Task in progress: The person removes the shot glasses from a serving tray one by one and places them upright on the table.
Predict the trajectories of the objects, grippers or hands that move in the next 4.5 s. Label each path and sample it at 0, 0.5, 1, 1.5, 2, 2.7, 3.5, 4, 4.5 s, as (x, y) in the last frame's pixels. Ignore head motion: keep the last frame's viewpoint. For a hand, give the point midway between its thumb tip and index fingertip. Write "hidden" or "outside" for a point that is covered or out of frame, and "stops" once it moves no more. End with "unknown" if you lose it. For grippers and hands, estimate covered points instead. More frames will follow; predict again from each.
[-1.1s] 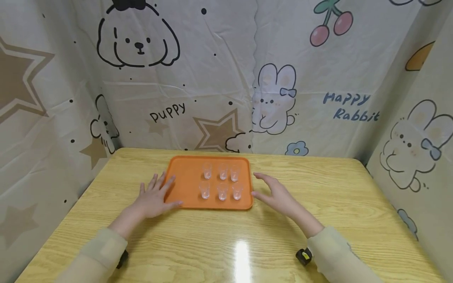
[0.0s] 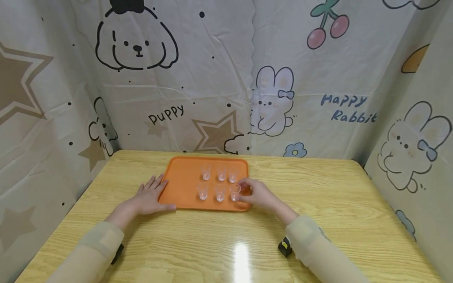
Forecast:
clear shot glass: (235, 193) (236, 194) (250, 184) (264, 169) (270, 165) (271, 168) stops
right hand: (235, 191) (234, 190) (247, 181) (261, 167) (268, 162) (270, 163) (272, 161) (268, 151) (254, 161)

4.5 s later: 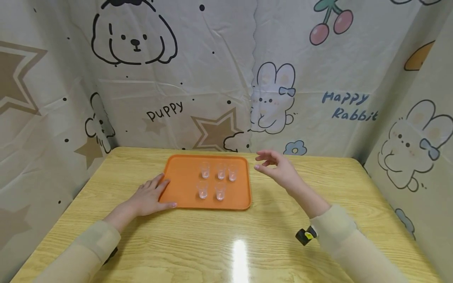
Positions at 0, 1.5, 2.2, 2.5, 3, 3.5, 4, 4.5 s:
clear shot glass: (220, 193) (219, 193) (229, 190) (236, 185) (257, 173) (283, 161) (290, 162) (287, 169)
right hand: (254, 160) (219, 189) (225, 186) (233, 182) (255, 170) (279, 159) (287, 159) (287, 164)

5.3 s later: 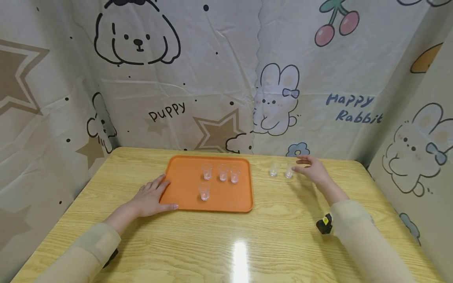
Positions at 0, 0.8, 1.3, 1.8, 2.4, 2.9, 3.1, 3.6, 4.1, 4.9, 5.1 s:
clear shot glass: (205, 193) (205, 193) (205, 193) (205, 193) (205, 193) (205, 193) (204, 193) (204, 193) (214, 188) (242, 169) (255, 164)
right hand: (292, 161) (284, 145) (264, 145) (234, 160) (213, 180) (206, 186) (205, 188) (204, 189) (211, 185) (239, 165) (252, 159)

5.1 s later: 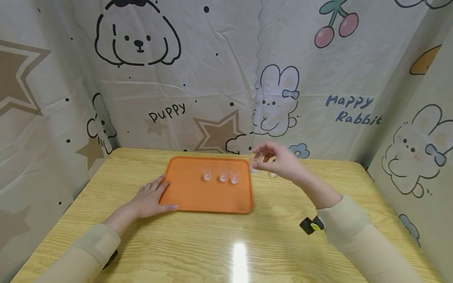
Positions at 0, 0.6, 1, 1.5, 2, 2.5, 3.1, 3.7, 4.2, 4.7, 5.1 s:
clear shot glass: (255, 164) (294, 151) (309, 153) (310, 167) (305, 175) stops
right hand: (252, 159) (291, 145) (307, 148) (308, 162) (304, 170) (304, 168) (304, 157) (285, 151) (261, 154) (243, 160) (237, 166)

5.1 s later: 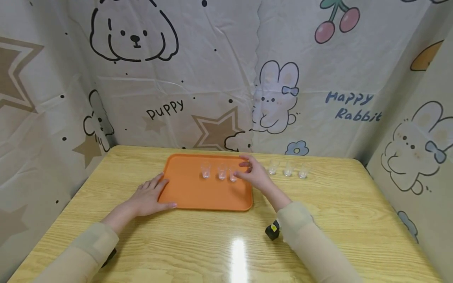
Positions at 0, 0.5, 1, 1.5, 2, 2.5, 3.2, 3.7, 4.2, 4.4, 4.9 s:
clear shot glass: (233, 175) (234, 174) (235, 174) (247, 168) (263, 168) (273, 175) (275, 182) stops
right hand: (236, 164) (232, 171) (233, 171) (243, 165) (260, 166) (270, 173) (272, 179) (274, 174) (272, 165) (268, 160) (250, 152)

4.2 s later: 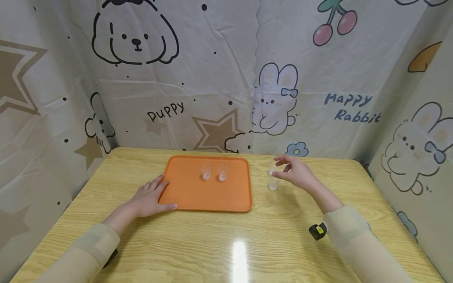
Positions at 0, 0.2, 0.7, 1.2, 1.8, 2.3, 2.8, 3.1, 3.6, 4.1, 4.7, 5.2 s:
clear shot glass: (222, 175) (222, 175) (222, 175) (222, 175) (222, 175) (222, 174) (224, 174) (228, 173) (241, 164) (263, 160) (292, 165) (294, 176)
right hand: (271, 166) (267, 161) (249, 153) (232, 152) (223, 164) (220, 169) (222, 170) (225, 168) (238, 162) (260, 157) (288, 162) (291, 173)

